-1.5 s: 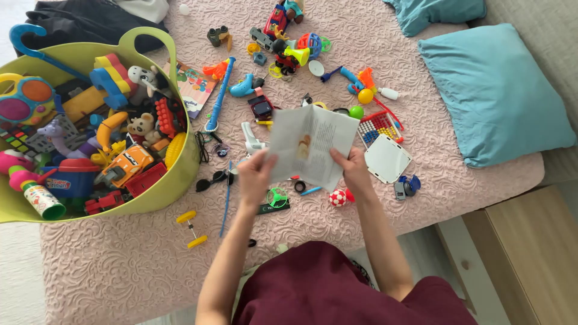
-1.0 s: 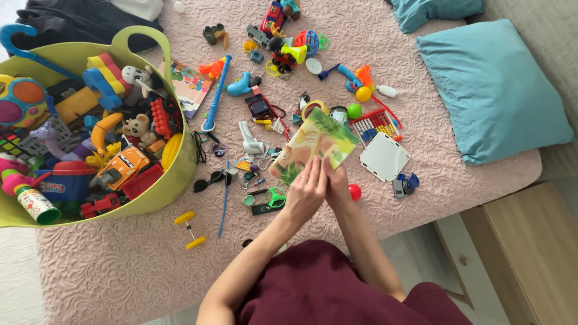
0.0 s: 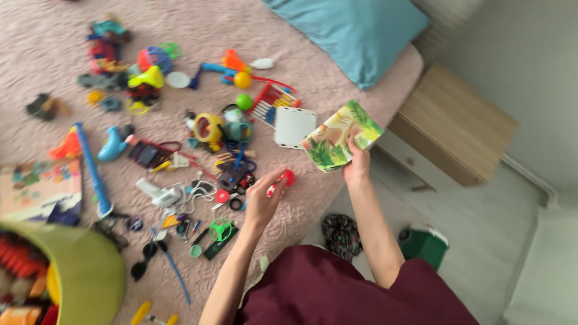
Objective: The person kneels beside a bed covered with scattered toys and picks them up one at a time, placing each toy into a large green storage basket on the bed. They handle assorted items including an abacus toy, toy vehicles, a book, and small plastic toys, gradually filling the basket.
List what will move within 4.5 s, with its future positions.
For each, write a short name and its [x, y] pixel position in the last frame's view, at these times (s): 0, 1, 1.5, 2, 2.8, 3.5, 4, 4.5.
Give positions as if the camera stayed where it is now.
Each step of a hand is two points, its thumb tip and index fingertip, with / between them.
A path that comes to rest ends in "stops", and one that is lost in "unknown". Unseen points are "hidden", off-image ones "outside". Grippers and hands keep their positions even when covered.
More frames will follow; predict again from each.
green picture booklet: [342, 136] [342, 141] [338, 133] [347, 118] stops
red-framed toy abacus: [274, 105] [274, 105] [274, 105] [274, 105] [274, 105] [270, 101] [253, 103] [221, 224]
left hand: [284, 181]/[283, 169] [329, 157]/[327, 152] [325, 153]/[326, 147] [314, 156]/[315, 148] [232, 186]/[233, 173] [237, 182]/[240, 170] [233, 183]/[235, 169] [225, 188]/[223, 177]
right hand: [351, 137]/[352, 129] [347, 155]/[351, 147] [343, 145]/[345, 140] [350, 134]/[361, 135] [300, 100]/[299, 99] [288, 100]/[289, 99] [275, 101]/[284, 96] [243, 212]/[238, 205]

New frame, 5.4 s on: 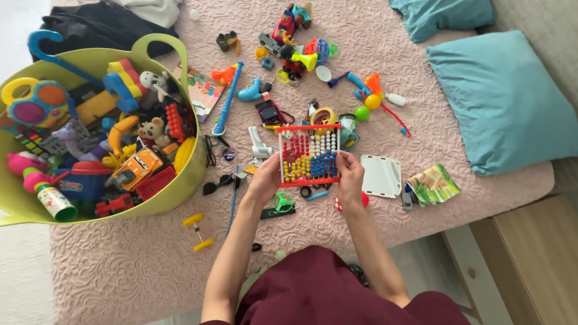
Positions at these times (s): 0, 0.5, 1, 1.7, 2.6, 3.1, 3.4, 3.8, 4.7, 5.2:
red-framed toy abacus: [309, 155] [306, 158] [300, 159] [298, 162] [292, 157] [284, 158] [283, 155] [280, 157] [223, 150] [230, 145]
left hand: [277, 155]/[289, 150] [277, 157]/[284, 160] [278, 156]/[286, 158] [261, 157]/[275, 150] [265, 166]/[265, 158] [257, 162]/[258, 154] [262, 149]/[260, 133] [271, 154]/[271, 143] [231, 151]/[230, 145] [236, 145]/[238, 139]
right hand: [339, 154]/[334, 150] [333, 155]/[327, 152] [331, 156]/[326, 153] [330, 157]/[325, 153] [327, 151]/[323, 147] [306, 138]/[305, 139] [308, 135]/[307, 134] [304, 133]/[303, 134] [248, 131]/[247, 128] [271, 138]/[268, 139]

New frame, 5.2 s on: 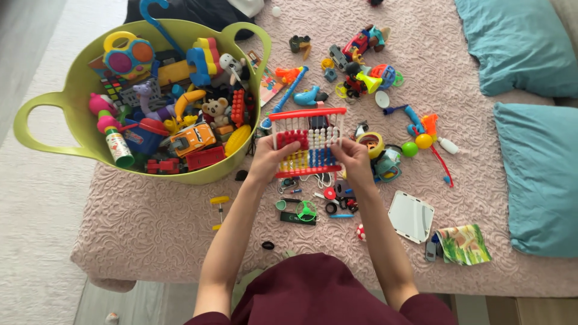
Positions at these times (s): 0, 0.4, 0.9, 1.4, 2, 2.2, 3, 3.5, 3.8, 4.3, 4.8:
red-framed toy abacus: [307, 143] [311, 138] [214, 157] [177, 138] [132, 77] [129, 64] [126, 65] [129, 62] [136, 68] [148, 84] [135, 85]
dark blue plastic toy piece: [154, 70] hidden hidden hidden hidden hidden [156, 86] stops
left hand: [298, 144]/[300, 139] [290, 144]/[294, 136] [193, 173]/[195, 164] [153, 150]/[155, 141] [99, 88]/[95, 79] [99, 75]/[92, 65] [102, 77]/[97, 69] [99, 73]/[97, 67] [108, 78]/[105, 71] [124, 99]/[122, 96] [109, 101]/[107, 103]
right hand: [330, 146]/[326, 147] [337, 139]/[332, 135] [241, 150]/[236, 149] [201, 127]/[195, 131] [159, 69]/[157, 65] [156, 56]/[152, 52] [160, 84]/[163, 82] [170, 93]/[171, 83] [173, 93]/[172, 83] [173, 91]/[173, 83] [171, 92]/[176, 83]

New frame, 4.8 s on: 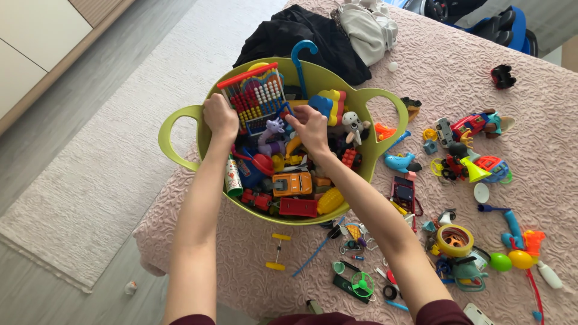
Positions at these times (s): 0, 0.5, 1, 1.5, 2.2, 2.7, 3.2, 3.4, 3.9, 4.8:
dark blue plastic toy piece: [284, 111] hidden hidden hidden [277, 121] stops
dark gray toy animal: hidden hidden hidden hidden hidden hidden hidden [419, 239] [443, 253] [465, 288]
left hand: [227, 105]/[225, 105] [282, 98]/[266, 80] [398, 166]/[384, 123] [431, 229]/[425, 195] [407, 239]/[395, 216] [399, 240]/[390, 219] [390, 238]/[385, 221] [394, 241]/[390, 225] [440, 269]/[442, 247] [447, 289]/[455, 272]
right hand: [288, 116]/[294, 107] [318, 115]/[326, 105] [424, 160]/[432, 145] [494, 229]/[491, 219] [451, 254]/[454, 249] [422, 234]/[429, 232] [421, 235]/[422, 237] [419, 241]/[419, 238] [442, 258]/[443, 250] [493, 296]/[494, 289]

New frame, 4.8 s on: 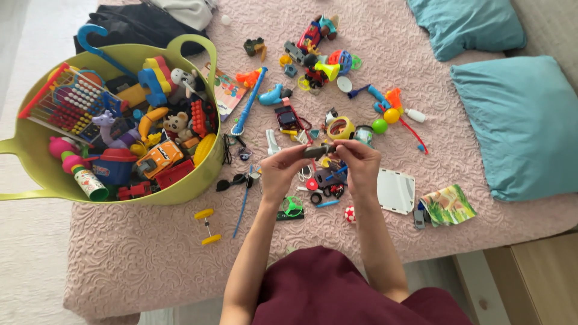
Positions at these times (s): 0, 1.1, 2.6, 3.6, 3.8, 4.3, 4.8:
dark gray toy animal: [317, 152] [238, 158] hidden [147, 127] stops
left hand: [307, 161]/[305, 145] [228, 173]/[219, 158] [145, 143]/[135, 141] [257, 117]/[239, 93] [286, 125]/[272, 105] [291, 139]/[281, 126] [289, 141]/[278, 129]
right hand: [339, 145]/[337, 140] [256, 149]/[251, 145] [173, 131]/[170, 116] [283, 104]/[284, 89] [320, 109]/[323, 97] [324, 131]/[323, 125] [318, 129]/[316, 123]

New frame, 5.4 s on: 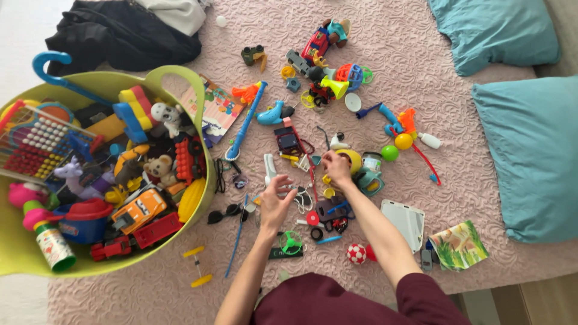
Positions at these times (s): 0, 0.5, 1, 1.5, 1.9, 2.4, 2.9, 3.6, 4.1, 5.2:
small reddish-brown toy figure: [325, 161] [312, 180] [312, 195] [313, 202] [313, 207] [299, 208] [227, 218] [148, 242] [85, 222] hidden
left hand: [296, 190]/[287, 175] [309, 193]/[309, 175] [304, 205]/[305, 192] [311, 221]/[311, 203] [311, 224]/[310, 206] [300, 221]/[297, 208] [228, 232]/[225, 219] [148, 252]/[140, 237] [98, 225]/[82, 217] [124, 214]/[119, 205]
right hand: [322, 161]/[324, 158] [316, 185]/[312, 177] [319, 203]/[318, 189] [322, 200]/[317, 190] [323, 207]/[317, 196] [313, 213]/[308, 203] [235, 229]/[233, 222] [155, 246]/[151, 240] [155, 232]/[154, 230] [161, 223]/[161, 224]

